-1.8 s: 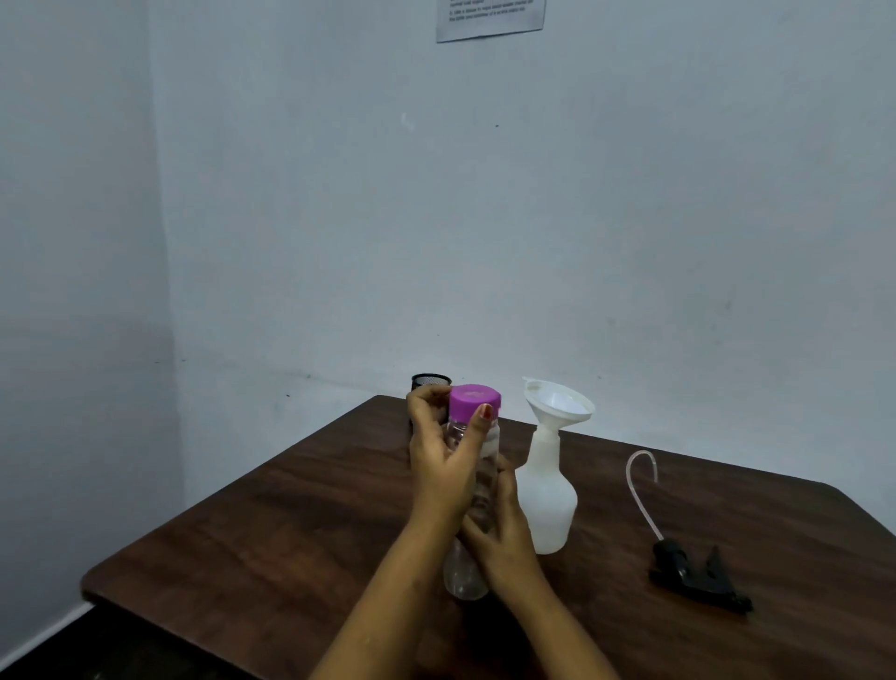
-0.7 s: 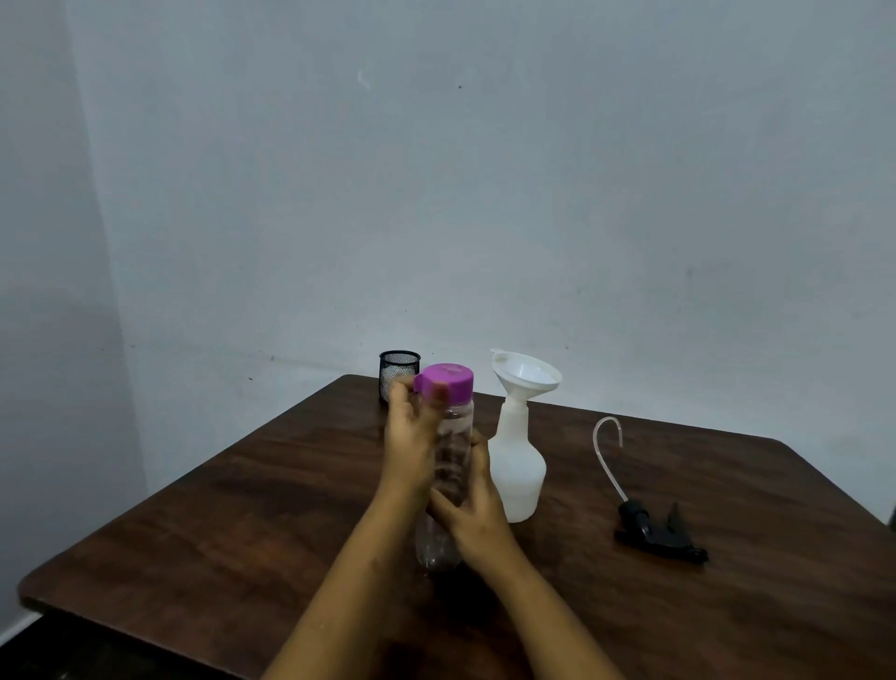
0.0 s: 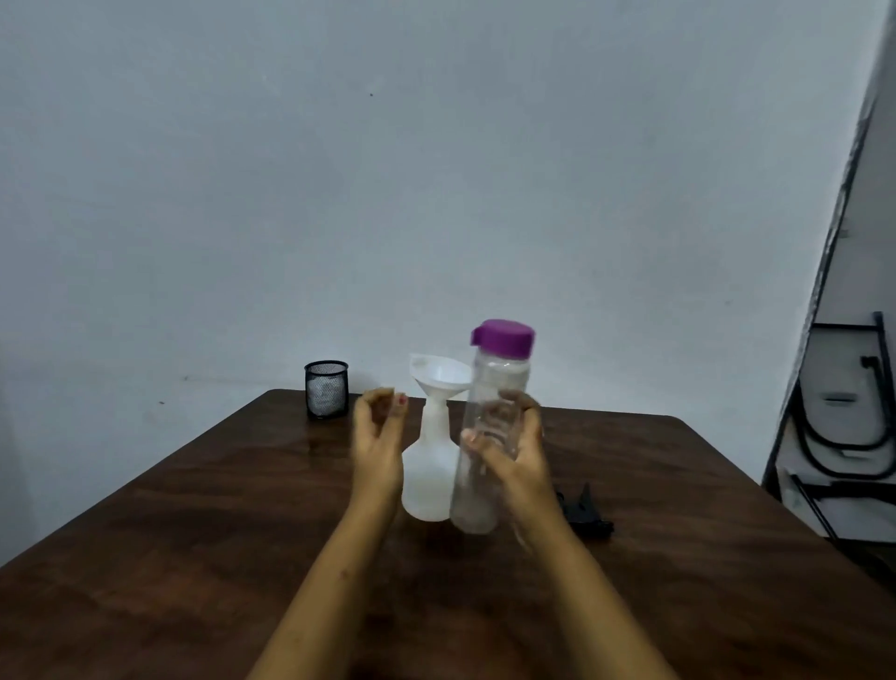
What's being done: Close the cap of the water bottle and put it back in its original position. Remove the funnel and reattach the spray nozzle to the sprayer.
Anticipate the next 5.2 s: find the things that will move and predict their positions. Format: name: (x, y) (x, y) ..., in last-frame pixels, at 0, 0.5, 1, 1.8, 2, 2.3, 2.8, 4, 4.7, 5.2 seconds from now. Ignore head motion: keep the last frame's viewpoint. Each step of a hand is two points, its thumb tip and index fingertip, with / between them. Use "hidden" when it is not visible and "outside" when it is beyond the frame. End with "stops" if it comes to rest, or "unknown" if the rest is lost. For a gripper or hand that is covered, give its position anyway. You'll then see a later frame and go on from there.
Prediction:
clear water bottle: (489, 432) (522, 357) (475, 370) (451, 358) stops
purple bottle cap: (504, 338) (532, 302) (479, 326) stops
white funnel: (441, 376) (441, 376) (441, 376) (441, 376) (423, 362) (434, 344) (430, 362) (406, 370) (422, 390) (411, 400)
white spray bottle: (431, 470) (438, 458) (422, 438) (424, 445) (433, 452) (433, 452) (433, 452) (407, 441) (404, 439) (427, 453)
left hand: (406, 398)/(399, 391) (443, 444)/(423, 423) (423, 427)/(402, 405) (428, 431)/(412, 408) (437, 433)/(421, 411) (435, 431)/(422, 410) (434, 430)/(424, 411) (410, 421)/(391, 405) (407, 422)/(391, 406) (431, 430)/(413, 417)
right hand: (457, 434)/(495, 392) (510, 364)/(535, 344) (468, 379)/(486, 361) (491, 328)/(493, 323) (422, 346)/(420, 336) (424, 342)/(438, 326) (421, 388)/(448, 333) (429, 368)/(416, 365) (418, 407)/(428, 370) (530, 422)/(509, 418)

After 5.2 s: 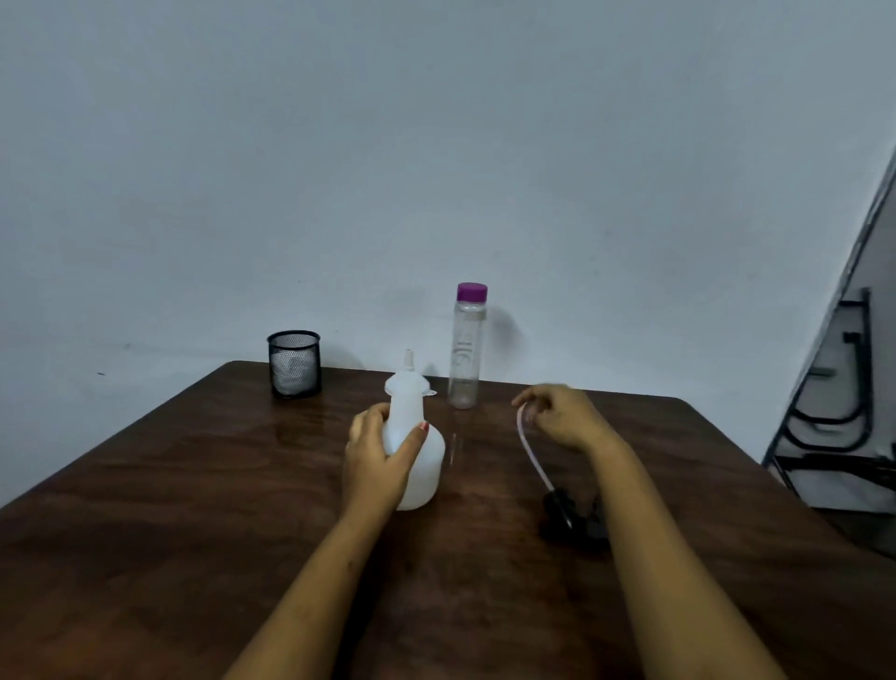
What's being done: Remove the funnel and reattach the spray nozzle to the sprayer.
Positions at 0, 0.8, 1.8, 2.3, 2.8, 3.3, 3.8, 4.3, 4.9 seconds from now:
black spray nozzle with tube: (571, 523) (495, 432) outside (126, 299) (172, 323) (241, 237) (269, 260) (361, 308) (374, 289)
left hand: (420, 424)/(397, 407) (462, 452)/(454, 377) (201, 231)/(169, 189) (190, 286)/(158, 259) (212, 302)/(193, 276) (274, 235)/(261, 186) (297, 249)/(298, 208) (388, 294)/(399, 264) (390, 209)/(367, 215)
right hand: (537, 414)/(511, 408) (501, 353)/(495, 326) (437, 334)/(438, 309) (422, 353)/(407, 345) (408, 377)/(400, 362) (418, 317)/(409, 278) (406, 366)/(398, 357) (372, 333)/(376, 277) (391, 304)/(385, 287)

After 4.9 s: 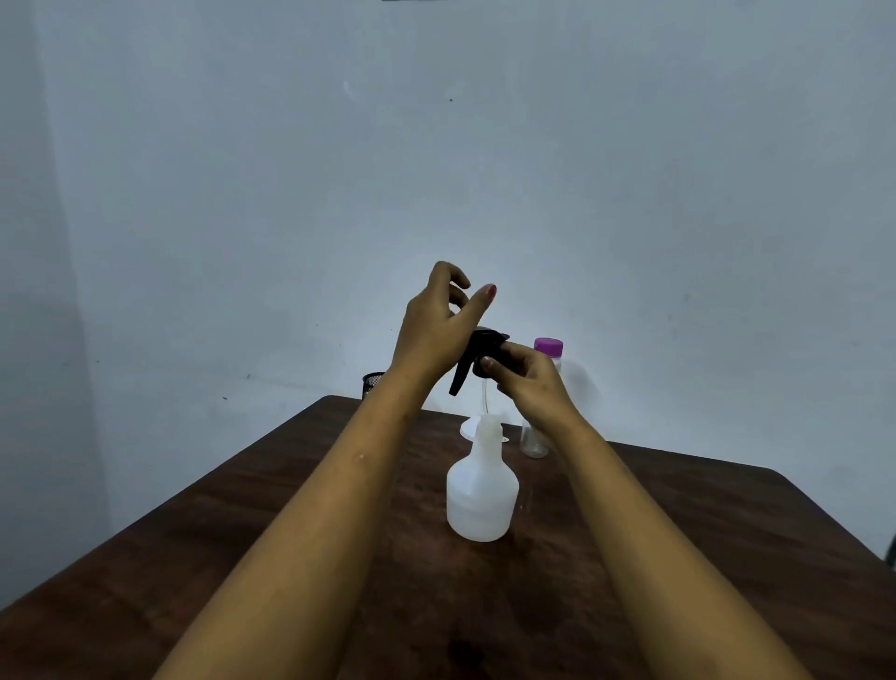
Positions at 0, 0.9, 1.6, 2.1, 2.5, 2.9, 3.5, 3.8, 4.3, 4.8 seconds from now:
white spray bottle: (482, 492) (492, 488) (486, 484) (488, 484) (488, 483) (490, 483) (491, 484) (491, 485) (491, 484) (509, 518)
black spray nozzle with tube: (482, 351) (488, 389) (495, 412) (487, 401) (488, 402) (489, 403) (487, 400) (487, 398) (489, 395) (493, 411)
left hand: (489, 283)/(468, 286) (519, 470)/(498, 446) (512, 475)/(493, 441) (513, 472)/(495, 437) (513, 472)/(497, 437) (513, 472)/(497, 442) (513, 473)/(499, 445) (512, 473)/(492, 437) (513, 473)/(493, 439) (520, 483)/(510, 456)
right hand: (481, 358)/(476, 342) (470, 407)/(485, 404) (475, 416)/(476, 406) (473, 417)/(491, 400) (479, 422)/(489, 416) (489, 420)/(477, 410) (482, 420)/(479, 414) (475, 421)/(486, 418) (484, 416)/(484, 415) (470, 449)/(476, 429)

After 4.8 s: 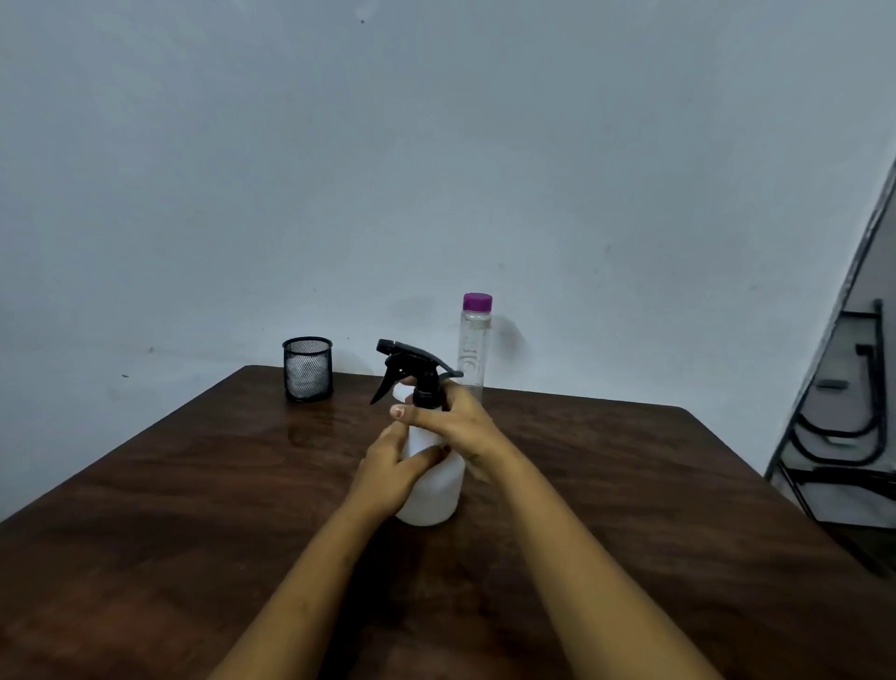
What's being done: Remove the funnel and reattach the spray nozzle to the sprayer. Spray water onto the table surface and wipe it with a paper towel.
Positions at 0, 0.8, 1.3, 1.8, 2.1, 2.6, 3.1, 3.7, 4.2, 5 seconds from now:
white spray bottle: (433, 477) (666, 559) outside outside outside outside outside outside outside outside
black spray nozzle with tube: (416, 369) (682, 422) outside outside outside outside outside outside outside outside
left hand: (446, 440)/(437, 415) (569, 515)/(567, 510) outside/(735, 679) outside outside outside outside outside outside outside
right hand: (392, 410)/(400, 389) (651, 400)/(629, 430) outside outside outside outside outside outside outside outside

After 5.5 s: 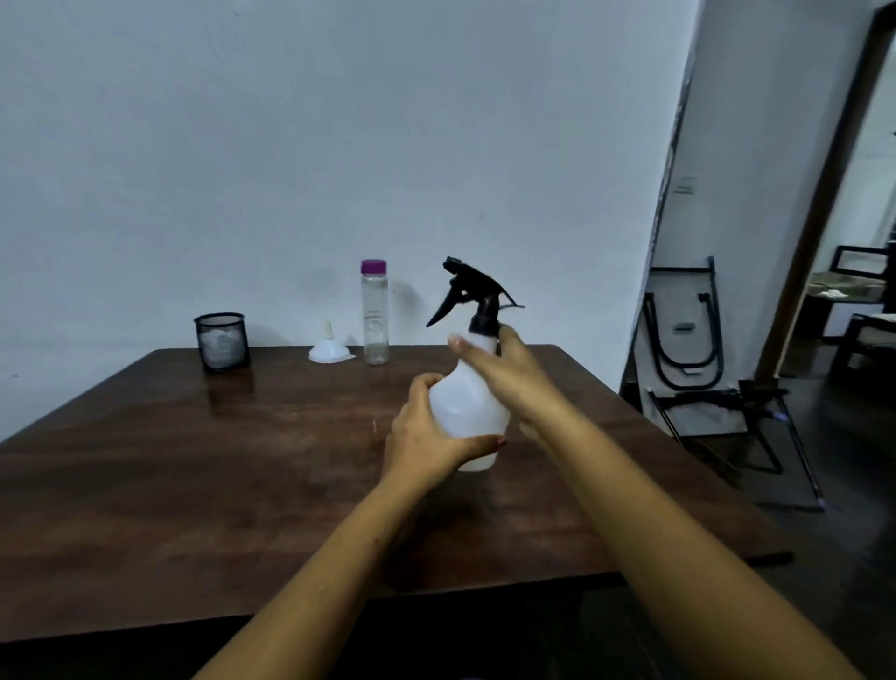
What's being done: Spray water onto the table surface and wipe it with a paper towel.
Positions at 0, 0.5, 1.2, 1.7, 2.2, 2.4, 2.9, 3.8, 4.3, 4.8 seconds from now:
white spray bottle: (469, 404) (454, 345) stops
black spray nozzle with tube: (473, 289) (451, 271) (445, 280) stops
white paper towel: (221, 346) (221, 346) (221, 346) (221, 346) (220, 346) (212, 323) (212, 293) (493, 387) (649, 503) (656, 505)
left hand: (502, 435)/(450, 378) (414, 376)/(397, 347) (343, 362)/(338, 355) (188, 368)/(182, 364) (184, 366)/(179, 363) (187, 367)/(182, 364) (218, 299)/(202, 293) (459, 358)/(473, 391) (559, 465)/(563, 472) (553, 479)/(563, 478)
right hand: (451, 329)/(465, 336) (447, 306)/(456, 300) (396, 316)/(411, 308) (229, 319)/(226, 314) (197, 311)/(226, 338) (207, 291)/(221, 323) (219, 269)/(228, 276) (486, 342)/(491, 366) (641, 463)/(662, 500) (564, 511)/(590, 469)

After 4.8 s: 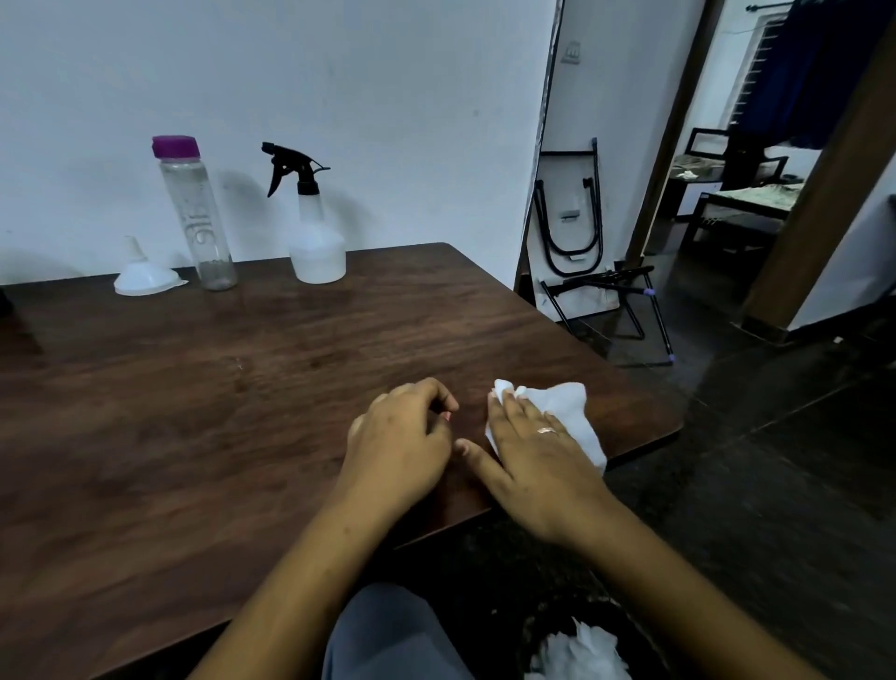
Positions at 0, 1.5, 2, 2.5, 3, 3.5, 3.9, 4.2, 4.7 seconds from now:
white paper towel: (557, 414) (469, 403) (536, 388) (477, 417) (506, 405) (526, 366) (474, 426) (526, 421) (559, 434)
left hand: (445, 409)/(456, 405) (413, 389)/(421, 377) (427, 388)/(434, 373) (423, 371)/(421, 343) (457, 381)/(451, 342) (446, 385)/(436, 349) (438, 368)/(431, 336) (456, 389)/(452, 356) (505, 403)/(500, 373)
right hand: (459, 442)/(487, 386) (399, 460)/(385, 415) (501, 405)/(487, 370) (421, 479)/(399, 426) (437, 449)/(417, 408) (476, 385)/(477, 352) (389, 487)/(369, 452) (473, 457)/(459, 403) (523, 476)/(495, 428)

